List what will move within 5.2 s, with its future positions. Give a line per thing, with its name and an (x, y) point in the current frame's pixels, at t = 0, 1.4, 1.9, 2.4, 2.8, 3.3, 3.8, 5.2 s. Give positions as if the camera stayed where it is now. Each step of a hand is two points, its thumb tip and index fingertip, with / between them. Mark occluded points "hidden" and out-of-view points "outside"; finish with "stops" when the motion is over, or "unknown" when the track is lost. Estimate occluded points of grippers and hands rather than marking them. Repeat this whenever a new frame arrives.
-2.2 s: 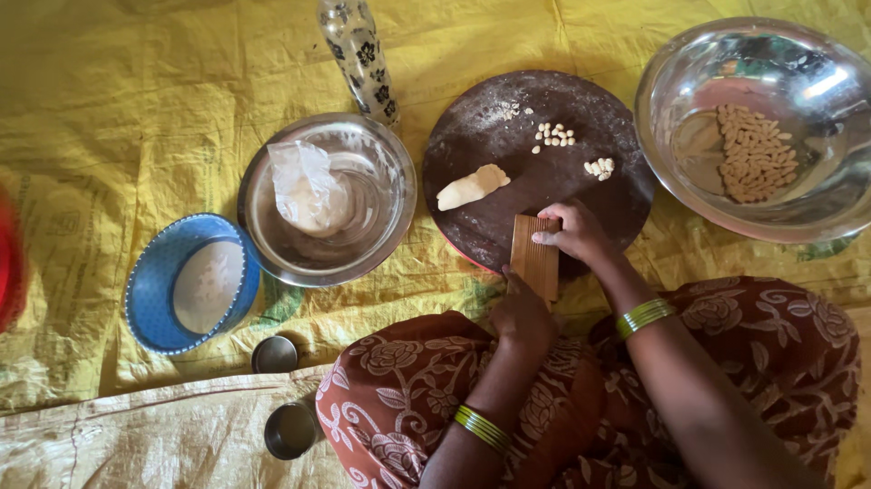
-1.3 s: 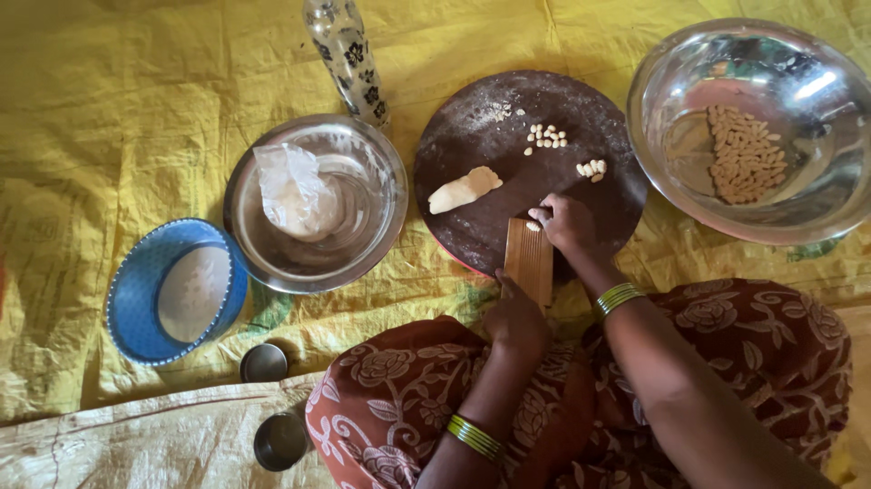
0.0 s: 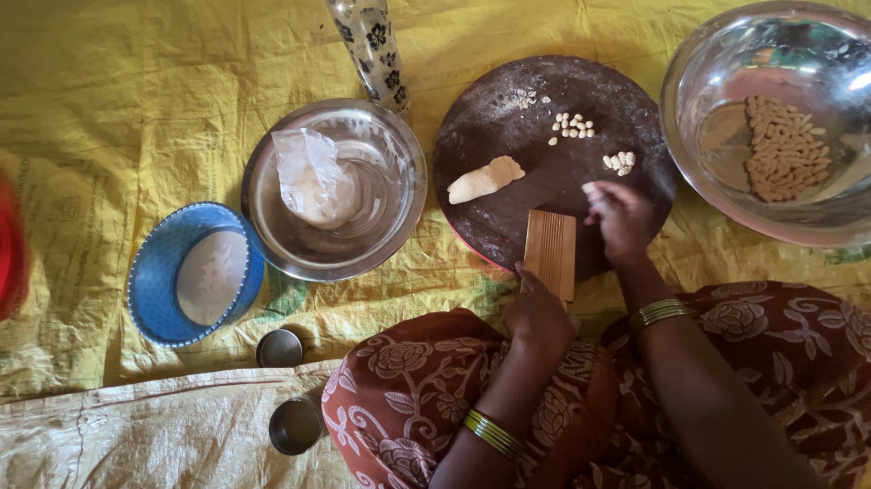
small dough piece: (589, 189) (639, 163) (634, 170) hidden hidden hidden hidden hidden
small dough piece: (553, 141) (553, 141) (553, 141) (545, 149) (548, 158) (565, 205) (559, 236) (549, 240)
right hand: (595, 193)/(595, 186) (643, 167)/(648, 164) (645, 183)/(641, 176) (554, 167)/(554, 138) (549, 165)/(555, 161) (571, 206)/(569, 200) (559, 235)/(557, 228) (547, 240)/(556, 218)

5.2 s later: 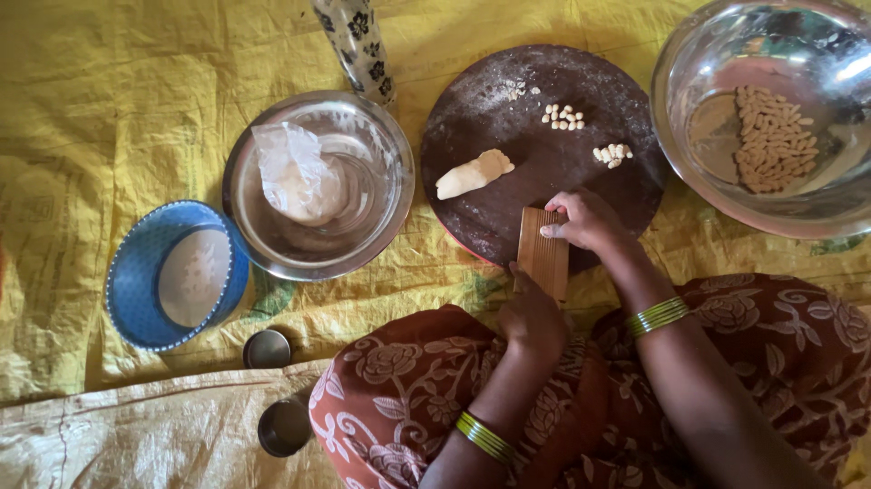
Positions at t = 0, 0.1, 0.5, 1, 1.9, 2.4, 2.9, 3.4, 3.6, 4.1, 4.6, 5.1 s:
small dough piece: (544, 232) (544, 230) (548, 221) (551, 216) (550, 208) (633, 158) (628, 154) (628, 153) hidden hidden hidden hidden
small dough piece: hidden hidden hidden hidden hidden hidden hidden hidden hidden (580, 131) (567, 183) (552, 231)
right hand: (543, 232)/(551, 208) (543, 231)/(551, 211) (549, 213)/(549, 209) (560, 200)/(561, 199) (551, 209)/(554, 199) (634, 160)/(638, 160) (629, 152)/(625, 150) (605, 179)/(608, 171) (578, 177)/(580, 167) (564, 164)/(587, 123) (565, 182)/(567, 179) (554, 235)/(553, 226)

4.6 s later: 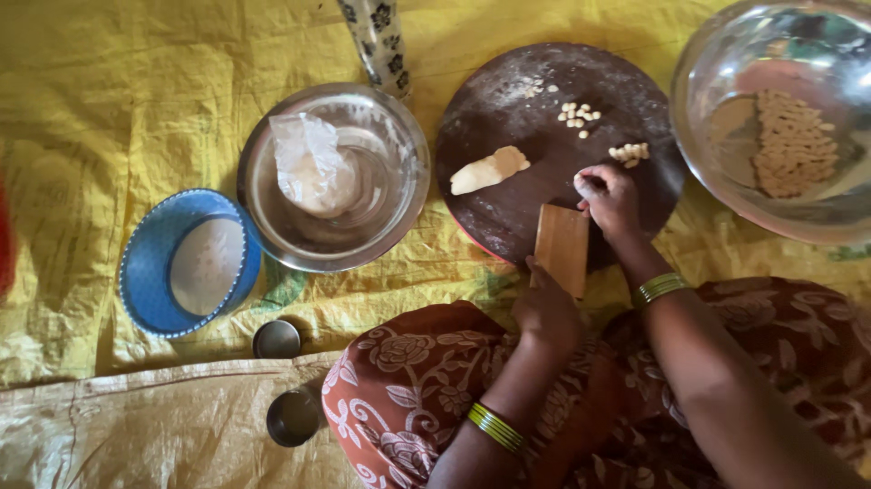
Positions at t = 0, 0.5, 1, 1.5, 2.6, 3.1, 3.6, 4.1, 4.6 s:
small dough piece: (580, 182) (564, 229) (557, 237) (554, 233) (563, 219) (616, 184) (642, 151) (638, 148) hidden
left hand: (582, 318)/(527, 261) (575, 323)/(520, 265) (577, 319)/(528, 270) (575, 319)/(537, 288) (578, 325)/(537, 284) (577, 325)/(535, 276) (578, 324)/(525, 265) (578, 323)/(524, 264) (576, 319)/(532, 267)
right hand: (578, 181)/(579, 178) (566, 232)/(565, 223) (557, 240)/(565, 232) (553, 235)/(558, 215) (566, 217)/(566, 209) (618, 181)/(619, 174) (644, 155)/(650, 147) (642, 158)/(646, 145) (578, 150)/(583, 123)

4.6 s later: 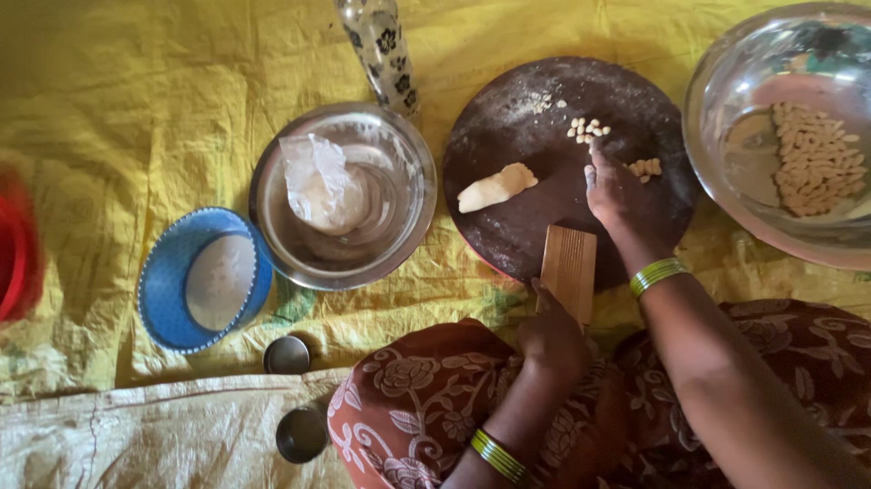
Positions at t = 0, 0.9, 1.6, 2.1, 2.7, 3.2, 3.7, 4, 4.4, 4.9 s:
small dough piece: (592, 149) (604, 219) (571, 257) (561, 261) (565, 248) (568, 238) (570, 228) (645, 194) (643, 180) (636, 185)
right hand: (589, 166)/(595, 139) (602, 218)/(616, 211) (573, 258)/(572, 249) (560, 262)/(566, 247) (564, 245)/(575, 229) (573, 221)/(584, 216) (571, 230)/(576, 224) (641, 195)/(645, 191) (645, 186)/(650, 179) (642, 194)/(641, 184)

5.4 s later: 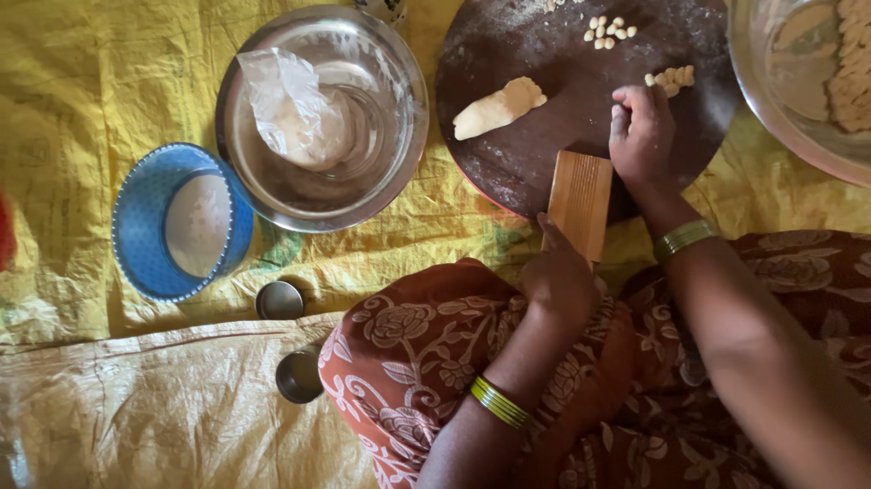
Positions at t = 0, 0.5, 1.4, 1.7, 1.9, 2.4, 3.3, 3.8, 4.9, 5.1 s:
ridged wooden paddle: (578, 204) (563, 215) (580, 212) (581, 216) (581, 212) stops
bunch of dough pellets: (608, 31) (588, 50) hidden hidden hidden (573, 95) stops
small dough piece: hidden hidden hidden hidden hidden (625, 138) (595, 180) (591, 197) (588, 182) (591, 177)
left hand: (599, 282)/(537, 213) (593, 287)/(533, 219) (594, 287)/(550, 228) (594, 286)/(552, 238) (591, 287)/(552, 236) (591, 287)/(543, 230) (601, 289)/(539, 220) (603, 289)/(541, 219) (596, 285)/(551, 232) (598, 287)/(547, 225)
right hand: (619, 109)/(620, 97) (576, 92)/(569, 74) (564, 107)/(556, 82) (551, 102)/(541, 76) (543, 99)/(543, 85) (623, 127)/(620, 117) (592, 172)/(596, 163) (590, 192)/(595, 182) (586, 175)/(598, 163) (593, 164)/(602, 148)

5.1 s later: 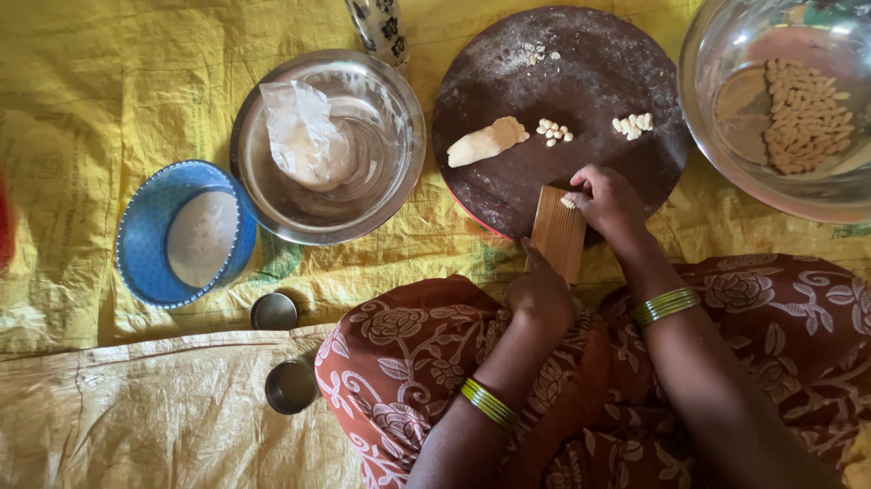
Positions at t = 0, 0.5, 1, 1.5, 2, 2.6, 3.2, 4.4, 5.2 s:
small dough piece: (568, 202) (566, 195) (565, 191) (657, 146) (642, 142) stops
small dough piece: hidden hidden hidden (571, 140) (571, 140) (568, 141) (581, 174) (553, 223) (555, 216)
right hand: (568, 195)/(576, 182) (580, 177)/(583, 174) (566, 194)/(569, 184) (658, 147)/(661, 147) (652, 150)/(658, 143) (570, 154)/(578, 132) (579, 176)/(583, 169) (552, 226)/(557, 210) (554, 217)/(562, 188)

